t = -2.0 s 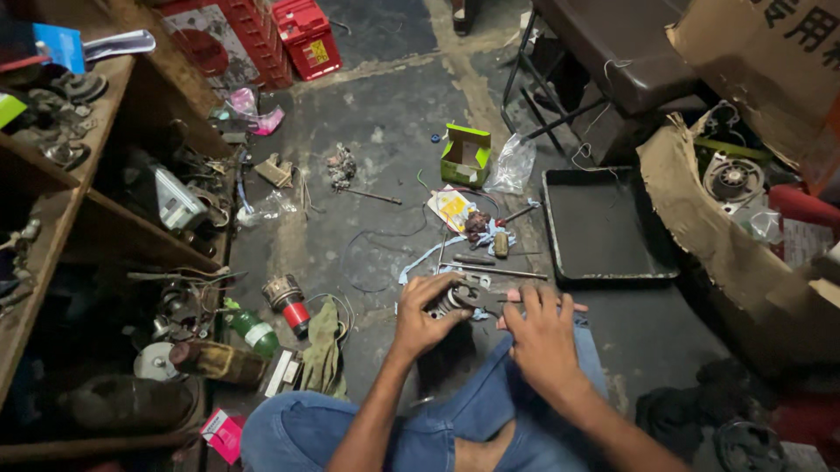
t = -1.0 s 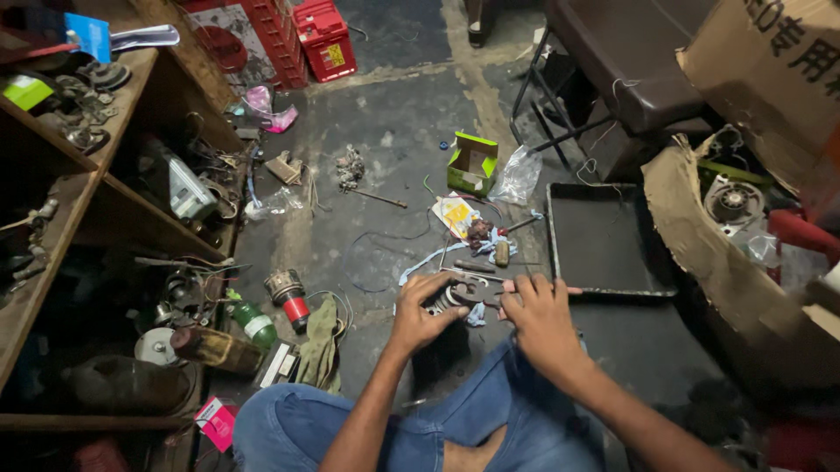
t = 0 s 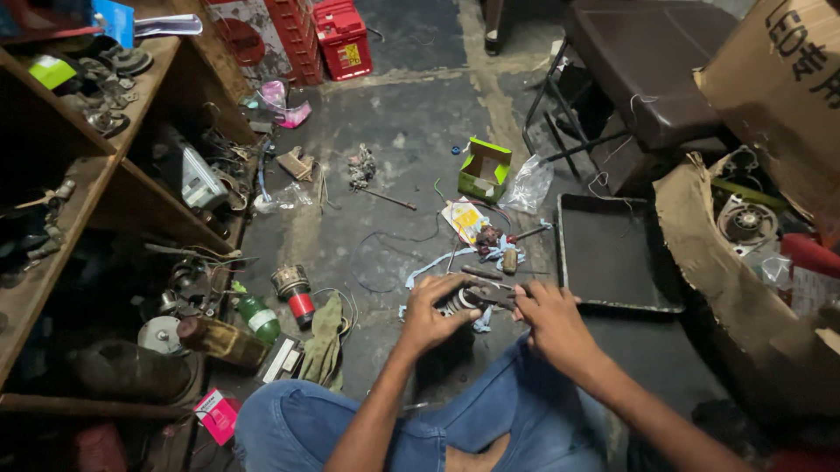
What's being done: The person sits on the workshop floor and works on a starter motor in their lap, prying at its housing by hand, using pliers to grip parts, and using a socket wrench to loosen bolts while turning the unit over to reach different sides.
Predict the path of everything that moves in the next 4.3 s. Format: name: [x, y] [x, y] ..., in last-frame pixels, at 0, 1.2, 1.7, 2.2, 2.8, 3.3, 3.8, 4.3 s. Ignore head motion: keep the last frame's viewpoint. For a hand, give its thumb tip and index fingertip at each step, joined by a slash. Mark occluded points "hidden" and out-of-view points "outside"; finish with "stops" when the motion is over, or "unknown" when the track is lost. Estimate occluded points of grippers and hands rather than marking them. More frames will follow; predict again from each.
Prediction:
black and silver starter motor: [454, 307] [463, 303] [469, 290] [460, 294] [469, 313] [461, 311] stops
left hand: [476, 317]/[467, 279] [484, 314]/[473, 276] [477, 318]/[461, 263] [455, 317]/[431, 271] [454, 301]/[443, 292] [448, 298]/[438, 287] [423, 297]/[432, 286] [458, 306]/[440, 276]
right hand: [530, 327]/[515, 300] [536, 300]/[521, 283] [493, 313]/[490, 280] [474, 329]/[475, 286] [487, 293]/[489, 303] [486, 291]/[488, 294] [492, 298]/[500, 270] [449, 362]/[487, 301]

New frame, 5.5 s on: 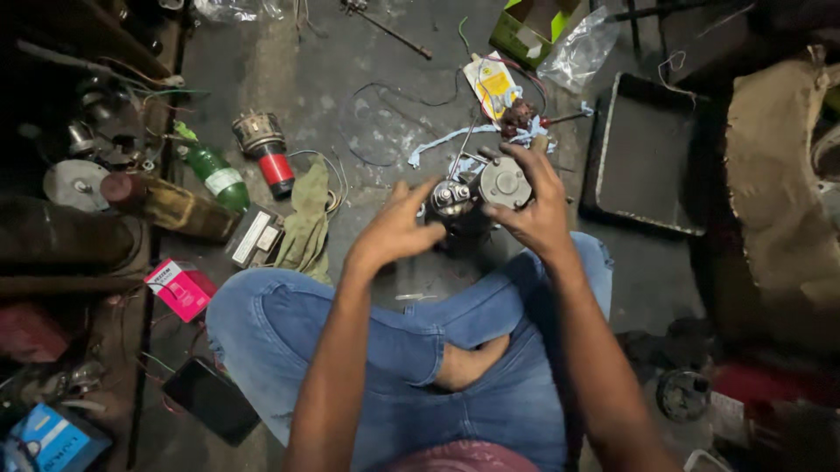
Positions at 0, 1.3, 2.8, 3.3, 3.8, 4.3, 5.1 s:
T-handle socket wrench: hidden hidden [657, 10] [600, 57] [644, 58] [618, 61] [599, 66]
left hand: [443, 225]/[439, 171] [493, 222]/[482, 159] [479, 209]/[482, 145] [467, 213]/[479, 146] [468, 212]/[484, 144] stops
right hand: [484, 208]/[508, 151] [516, 151]/[529, 148] outside outside outside outside outside

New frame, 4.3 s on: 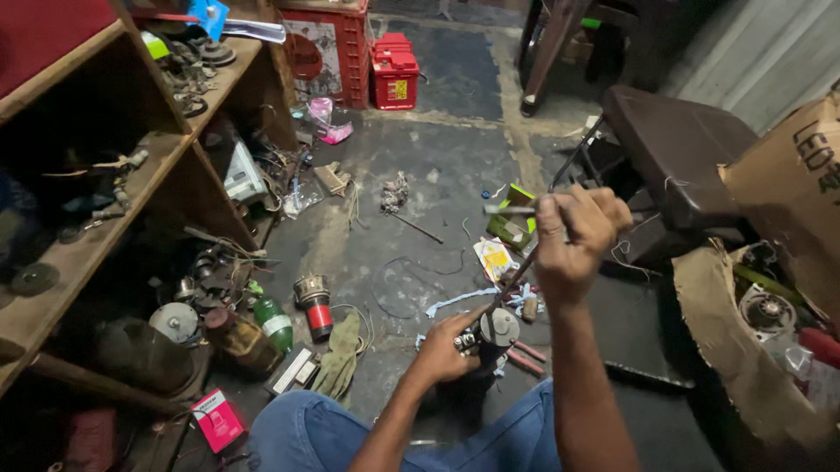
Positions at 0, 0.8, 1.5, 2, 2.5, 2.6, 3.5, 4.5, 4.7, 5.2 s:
right hand: [536, 204]/[542, 212] [624, 199]/[594, 211] [498, 208]/[533, 217] [605, 172]/[578, 176] [503, 199]/[522, 181] [518, 211]/[531, 201] [574, 185]/[535, 210] [506, 195]/[532, 181] [552, 218]/[550, 210] [509, 200]/[508, 215]

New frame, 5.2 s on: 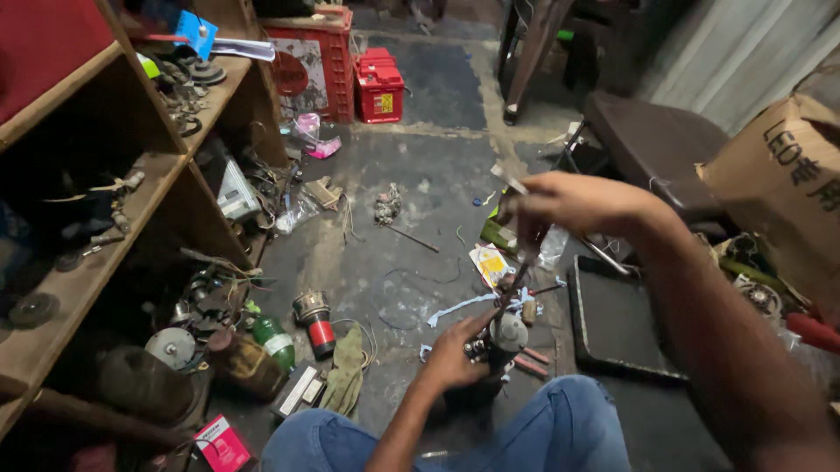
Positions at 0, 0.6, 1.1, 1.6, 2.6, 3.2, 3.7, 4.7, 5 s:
black and silver starter motor: [493, 346] [492, 350] [500, 350] [505, 349] [505, 349] [505, 349] [508, 355] [507, 393] [522, 390]
T-handle socket wrench: [530, 254] [546, 257] [544, 252] [548, 254] [556, 250] [543, 247] [557, 250] [547, 315] [552, 319]
left hand: [490, 370]/[493, 308] [504, 359]/[497, 315] [511, 308]/[516, 290] [510, 312]/[513, 293] [511, 316]/[502, 304] [513, 312]/[511, 296] [518, 319]/[518, 297] [504, 364]/[507, 346] [506, 365]/[510, 351]
right hand: [511, 211]/[510, 225] [626, 213]/[579, 203] [591, 226]/[571, 201] [579, 228]/[566, 205] [597, 206]/[572, 208] [586, 235]/[576, 220] [488, 311]/[477, 303] [488, 331]/[481, 334] [688, 314]/[707, 299]

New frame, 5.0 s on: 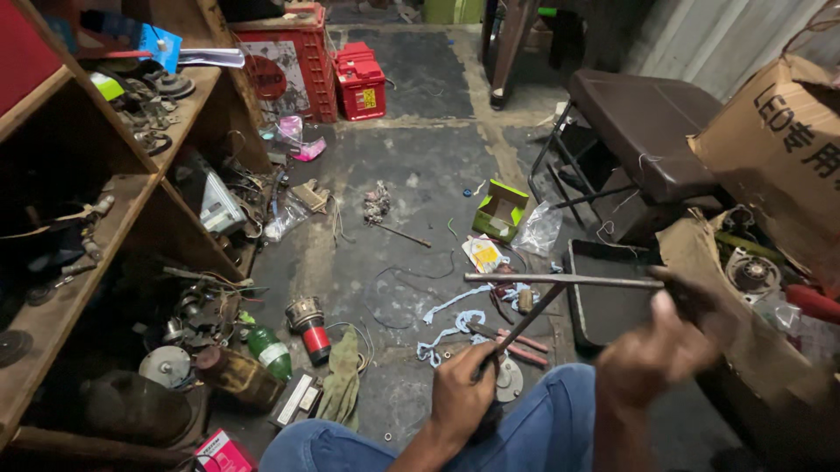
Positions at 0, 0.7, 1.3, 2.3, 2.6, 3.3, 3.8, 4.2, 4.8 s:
T-handle socket wrench: [535, 311] [526, 310] [526, 309] [528, 310] [543, 312] [540, 308] [521, 299] [517, 303] [530, 308]
left hand: [492, 360]/[495, 345] [510, 385]/[506, 346] [493, 364]/[503, 349] [495, 376]/[504, 355] [495, 373]/[501, 356] [498, 371]/[501, 355] stops
right hand: [664, 299]/[682, 282] [565, 337]/[534, 311] [577, 256]/[554, 257] [561, 239]/[536, 255] [577, 285]/[596, 255] [554, 265]/[597, 243] [547, 268]/[544, 268] [520, 285]/[540, 286] [551, 274]/[563, 261]

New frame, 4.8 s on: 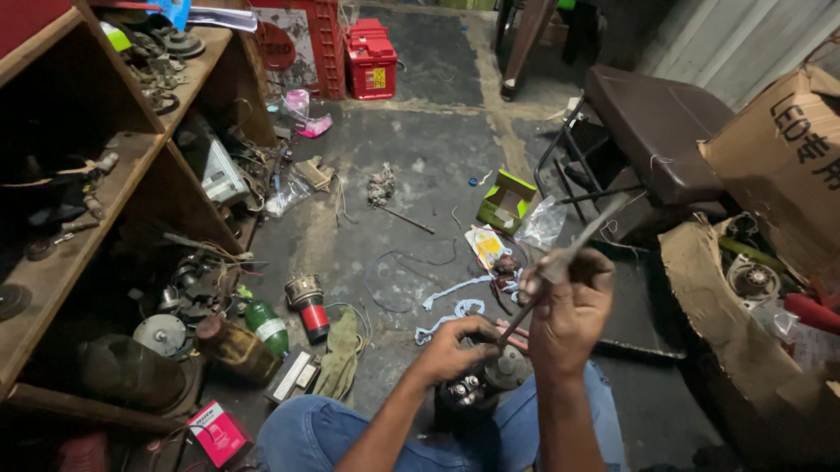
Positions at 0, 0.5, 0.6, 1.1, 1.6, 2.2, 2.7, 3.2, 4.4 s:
black and silver starter motor: [482, 382] [479, 381] [478, 382] [477, 387] [480, 384] [479, 382] [480, 382] [479, 383] [485, 360]
T-handle socket wrench: [535, 299] [529, 290] [537, 284] [541, 290] [540, 287] [544, 301] [546, 292] [645, 378] [575, 347]
left hand: [495, 354]/[498, 342] [504, 356]/[506, 340] [500, 356]/[516, 339] [520, 356]/[498, 337] [494, 362]/[507, 341] [495, 368]/[502, 342] [489, 364]/[497, 344] [491, 371]/[496, 338] [508, 383]/[508, 366]
right hand: [560, 266]/[573, 255] [544, 285]/[533, 277] [563, 271]/[536, 282] [541, 271]/[560, 268] [571, 254]/[546, 242] [596, 283]/[580, 258] [608, 280]/[588, 254] [785, 369]/[680, 325] [575, 316]/[539, 308]

